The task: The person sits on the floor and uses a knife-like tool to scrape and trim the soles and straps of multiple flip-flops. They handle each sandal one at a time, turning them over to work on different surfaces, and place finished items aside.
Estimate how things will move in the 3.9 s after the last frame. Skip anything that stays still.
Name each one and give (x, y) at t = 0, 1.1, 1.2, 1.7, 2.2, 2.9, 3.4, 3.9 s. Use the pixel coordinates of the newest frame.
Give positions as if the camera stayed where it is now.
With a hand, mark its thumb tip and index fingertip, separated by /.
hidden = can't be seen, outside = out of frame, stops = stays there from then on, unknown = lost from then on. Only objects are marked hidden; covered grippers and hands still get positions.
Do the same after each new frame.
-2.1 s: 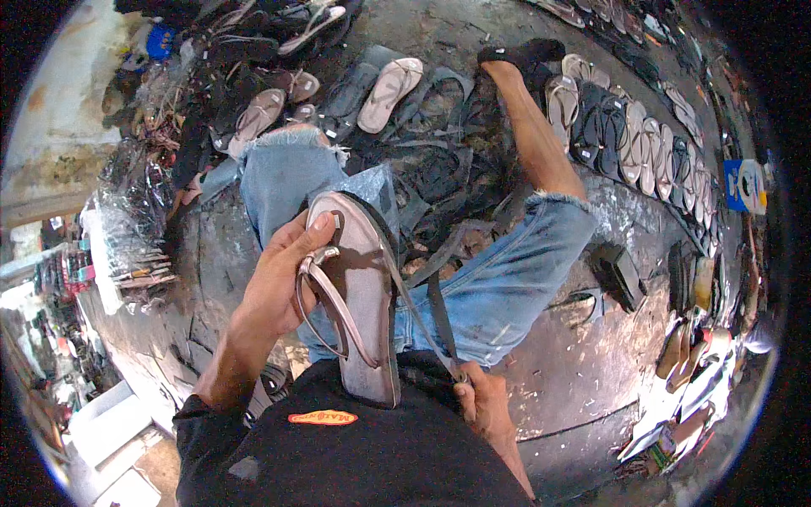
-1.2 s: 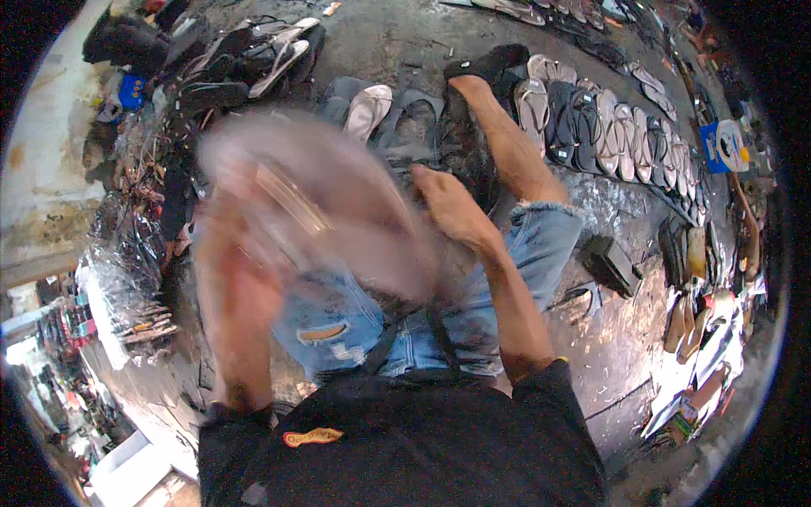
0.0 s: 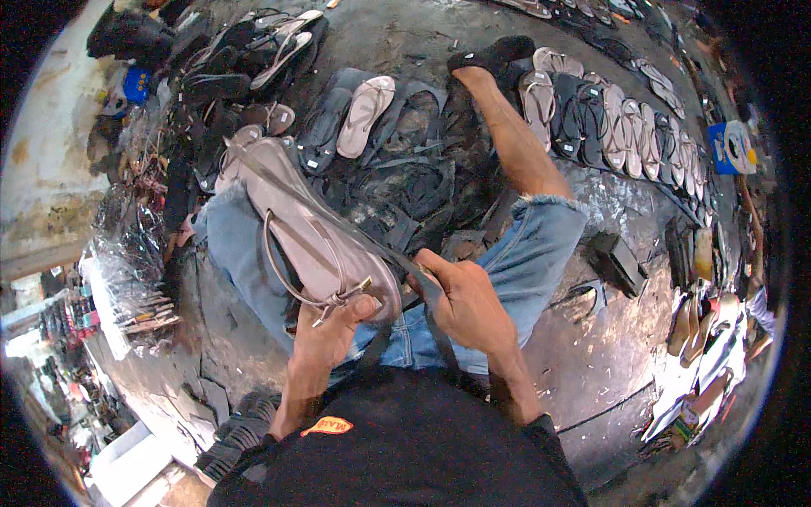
long knife with wooden handle: (348, 228) (664, 281) (649, 265) (597, 278) (466, 261) (328, 176) (423, 44) (423, 300)
pinkish-brown flip-flop: (314, 234) (212, 122) stops
black flip-flop with gold clasp: hidden (462, 145) (421, 127) (295, 107) (316, 190) (338, 198) (344, 201) (345, 329)
left hand: (359, 299)/(352, 276) (471, 172)/(477, 167) (436, 158)/(445, 152) (336, 102)/(320, 98) (336, 216)/(332, 187) (336, 227)/(342, 213) (373, 264)/(353, 230) (316, 251)/(330, 226)
right hand: (410, 282)/(422, 273) (640, 277)/(617, 273) (638, 272)/(613, 267) (623, 263)/(607, 253) (476, 270)/(450, 261) (390, 244)/(412, 237) (426, 75)/(405, 94) (456, 319)/(445, 307)

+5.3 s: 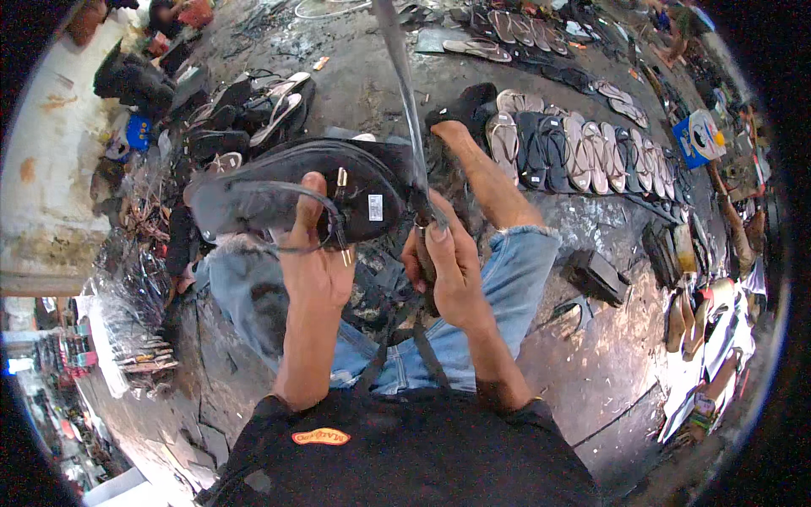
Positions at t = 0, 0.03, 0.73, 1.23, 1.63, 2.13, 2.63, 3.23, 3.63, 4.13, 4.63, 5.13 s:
long knife with wooden handle: (413, 127) (411, 132) (345, 229) (344, 275) (281, 188) (373, 191) (367, 284) (501, 158) (422, 284) (497, 195) (553, 204) hidden
black flip-flop with gold clasp: (302, 193) (303, 193) (321, 261) (317, 282) (326, 287) (342, 298) (348, 347) (267, 164) (318, 236) (252, 154) (211, 102) (211, 102)
black flip-flop with white sticker: (310, 170) (310, 170) (310, 170) (310, 170) (310, 170) (310, 170) (310, 170) (310, 170) (310, 170) (310, 187) (310, 195) (326, 170)
pale pink flip-flop: (364, 138) (364, 138) (364, 138) (364, 138) (364, 138) (364, 138) (364, 138) (364, 138) (364, 138) (364, 138) (364, 138) (402, 117)
left hand: (294, 206)/(309, 181) (294, 192)/(309, 174) (354, 268)/(352, 258) (331, 307)/(324, 291) (348, 314)/(334, 292) (322, 240)/(329, 234) (343, 289)/(350, 278) (289, 197)/(281, 184) (336, 243)/(339, 229) (262, 169)/(273, 159) (313, 174)/(295, 163) (326, 133)/(327, 114)
right hand: (427, 229)/(413, 203) (427, 232)/(412, 213) (418, 295)/(406, 266) (407, 314)/(417, 311) (346, 231)/(355, 230) (400, 290)/(392, 275) (422, 328)/(434, 322) (496, 217)/(480, 216) (457, 350)/(455, 345) (498, 248)/(475, 261) (513, 242)/(518, 231) (383, 174)/(390, 150)

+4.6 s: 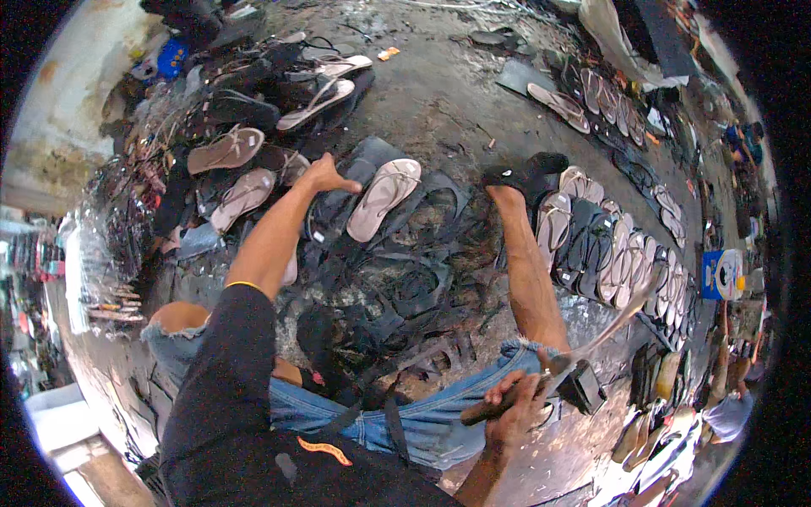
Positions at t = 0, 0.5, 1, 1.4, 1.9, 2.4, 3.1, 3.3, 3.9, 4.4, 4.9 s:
long knife with wooden handle: (585, 349) hidden hidden hidden (487, 322) (438, 329) hidden hidden hidden (498, 249) (382, 383)
black flip-flop with white sticker: (337, 200) (374, 239) (397, 224) (394, 269) (383, 268) (383, 278) (384, 278) (384, 273) (367, 287) (397, 338) (312, 420)
pale pink flip-flop: (383, 199) (486, 194) (490, 198) (447, 236) (416, 231) (417, 236) (414, 232) (414, 228) (418, 244) (471, 309) (471, 309)
left hand: (348, 182)/(333, 161) (398, 233)/(403, 176) (410, 290)/(327, 225) (401, 308)/(361, 279) (390, 274)/(394, 279) (388, 279)/(393, 286) (388, 283)/(392, 293) (388, 279)/(392, 288) (365, 296)/(374, 301) (389, 439)/(379, 345) (312, 388)/(326, 360)
right hand: (531, 370)/(540, 355) (438, 271)/(455, 232) (435, 261)/(458, 232) (438, 274)/(435, 262) (472, 340)/(473, 333) (428, 331)/(439, 342) (422, 303)/(432, 308) (410, 284)/(416, 273) (381, 233)/(390, 229) (431, 310)/(440, 294) (420, 449)/(423, 433)

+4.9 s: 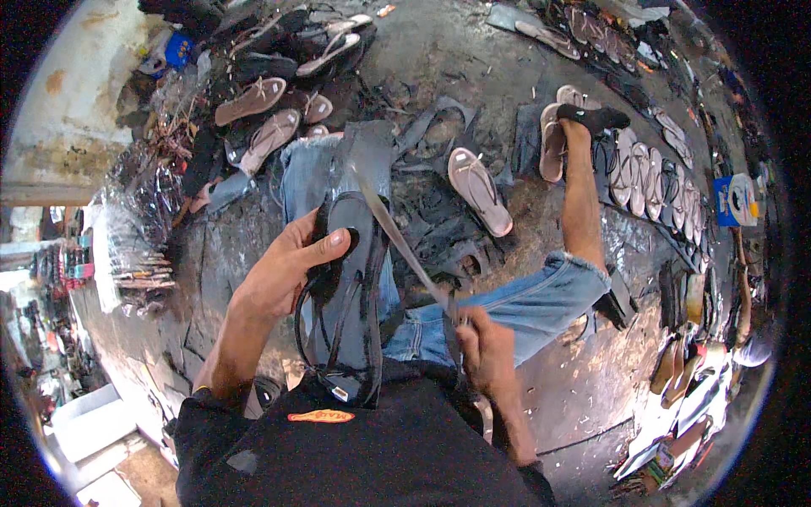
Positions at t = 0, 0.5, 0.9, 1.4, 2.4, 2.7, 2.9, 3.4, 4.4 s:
long knife with wooden handle: (412, 260) (380, 210) (460, 103) (435, 191) (388, 193) (389, 96) (456, 96) (421, 282) (389, 157)
black flip-flop with white sticker: (346, 298) (354, 298) (332, 163) (362, 165) (364, 194) (370, 211) (370, 212) (360, 300) (392, 274)
left hand: (345, 232)/(357, 222) (383, 250)/(382, 234) (351, 180)/(379, 152) (388, 165)/(401, 159) (377, 194)/(372, 202) (382, 205)/(380, 209) (395, 222)/(382, 208) (335, 211)/(351, 222) (433, 236)/(431, 222)
right hand: (458, 328)/(460, 316) (449, 243)/(459, 252) (460, 179)/(453, 190) (464, 269)/(473, 265) (431, 277)/(431, 258) (421, 153)/(421, 153) (452, 126)/(424, 151) (459, 339)/(454, 336) (436, 196)/(428, 210)

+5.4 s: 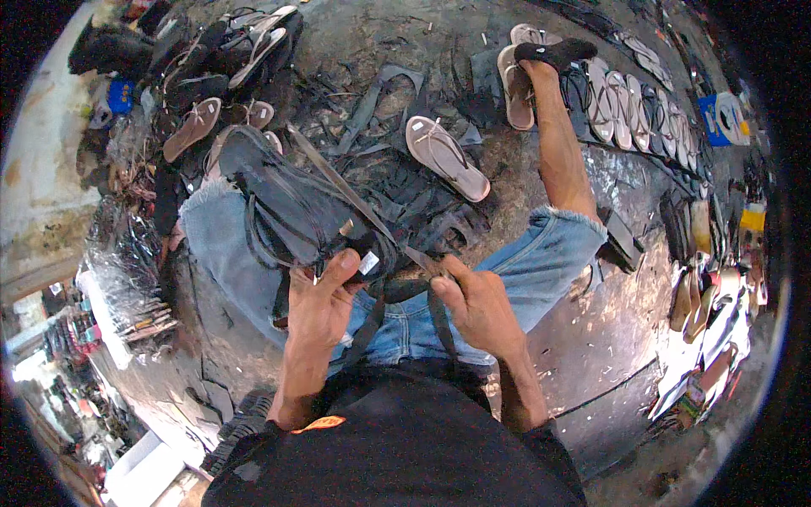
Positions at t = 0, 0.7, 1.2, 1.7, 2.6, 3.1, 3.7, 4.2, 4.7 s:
long knife with wooden handle: (374, 218) (630, 211) (526, 183) (384, 259) (460, 102) (410, 306) (310, 206) outside (441, 228)
black flip-flop with white sticker: (304, 209) (217, 71) stops
pale pink flip-flop: (446, 157) (447, 155) (363, 163) (321, 188) (360, 252) (343, 312) (327, 279) (346, 135) (355, 137)
left hand: (347, 260)/(330, 231) (484, 173)/(438, 186) (381, 196)/(385, 178) (322, 214)/(322, 203) (323, 180)/(321, 163) (286, 233)/(298, 232) (311, 234)/(309, 212) (384, 172)/(373, 133) (342, 124)/(357, 115)
right hand: (436, 282)/(445, 279) (607, 243)/(577, 244) (510, 225)/(491, 222) (434, 323)/(439, 312) (388, 185)/(395, 176) (452, 372)/(457, 358) (390, 221)/(414, 227) (463, 12)/(458, 48) (460, 317)/(461, 310)

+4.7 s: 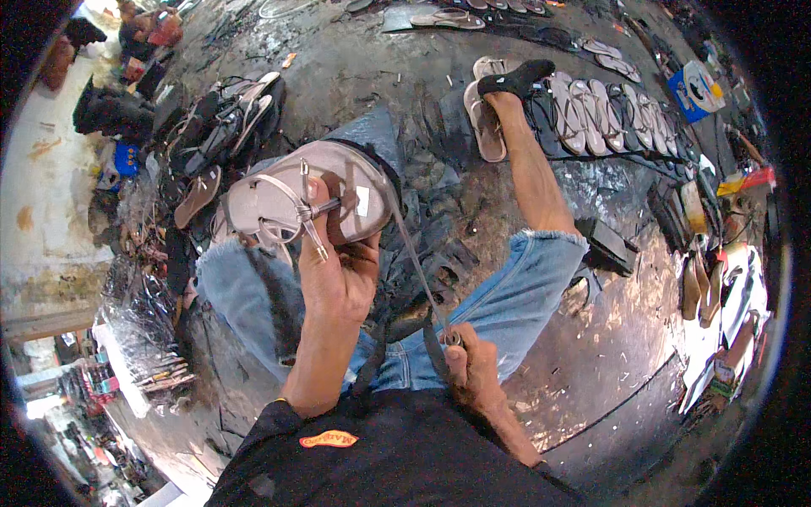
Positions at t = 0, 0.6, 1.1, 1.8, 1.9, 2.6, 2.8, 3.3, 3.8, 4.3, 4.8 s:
long knife with wooden handle: (418, 266) (347, 236) (337, 232) (368, 190) (390, 154) (373, 321) (324, 300) (357, 157) (361, 239) (476, 241) (445, 161)
pale pink flip-flop: (308, 200) (321, 260) (316, 284) (354, 297) (358, 300) (347, 375) (345, 374) (291, 242) (317, 261) (267, 158) (191, 130)
left hand: (308, 189)/(322, 179) (343, 285)/(350, 274) (305, 319)/(319, 312) (340, 340)/(333, 319) (337, 331)/(334, 313) (325, 325)/(338, 321) (332, 325)/(338, 318) (294, 254)/(312, 231) (324, 272)/(321, 249) (247, 213)/(236, 193) (259, 254)/(246, 266)
right hand: (445, 344)/(449, 339) (419, 284)/(422, 274) (401, 306)/(395, 287) (346, 216)/(349, 225) (346, 227)/(351, 231) (432, 359)/(441, 349) (389, 315)/(409, 308) (387, 252)/(396, 256) (438, 306)/(440, 299) (474, 244)/(473, 234) (476, 205)/(488, 183)

